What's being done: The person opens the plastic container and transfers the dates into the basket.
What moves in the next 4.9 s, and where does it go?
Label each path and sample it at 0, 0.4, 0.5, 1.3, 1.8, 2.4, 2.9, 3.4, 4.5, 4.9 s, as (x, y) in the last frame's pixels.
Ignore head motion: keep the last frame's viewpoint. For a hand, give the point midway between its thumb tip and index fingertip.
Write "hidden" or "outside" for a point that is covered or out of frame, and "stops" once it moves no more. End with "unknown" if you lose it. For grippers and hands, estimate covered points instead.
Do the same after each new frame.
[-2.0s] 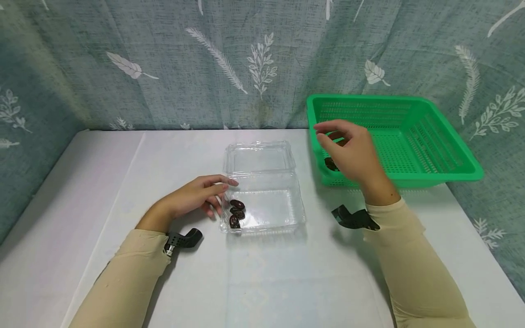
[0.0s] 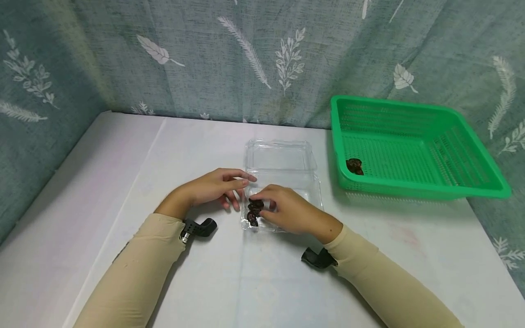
dark brown date: (257, 203) (259, 204) (261, 204) (270, 195) (306, 162) (348, 137) (367, 142) (369, 161) (368, 173) (368, 173)
right hand: (249, 206) (252, 206) (253, 207) (263, 196) (297, 164) (340, 138) (358, 143) (360, 160) (359, 164) (357, 147)

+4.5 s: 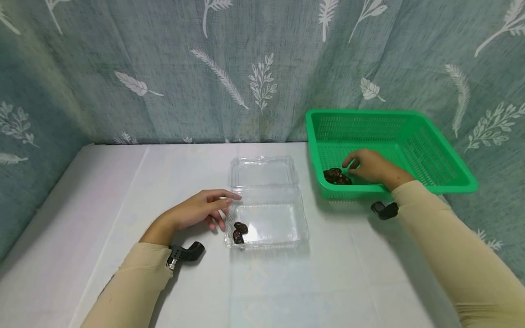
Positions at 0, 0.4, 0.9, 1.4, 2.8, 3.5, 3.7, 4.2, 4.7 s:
right hand: (337, 172) (332, 156) (304, 152) (270, 185) (232, 226) (232, 230) (232, 229) (234, 226) (237, 223)

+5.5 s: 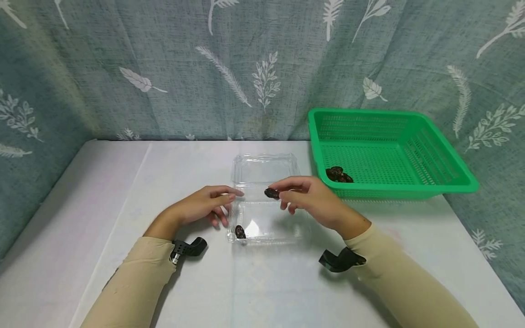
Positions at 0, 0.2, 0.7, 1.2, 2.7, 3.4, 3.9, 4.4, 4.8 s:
dark brown date: (272, 193) (288, 183) (341, 159) (347, 152) (346, 174) stops
right hand: (268, 192) (285, 183) (336, 159) (341, 149) (334, 152) (246, 204) (232, 228) (234, 232) (237, 231)

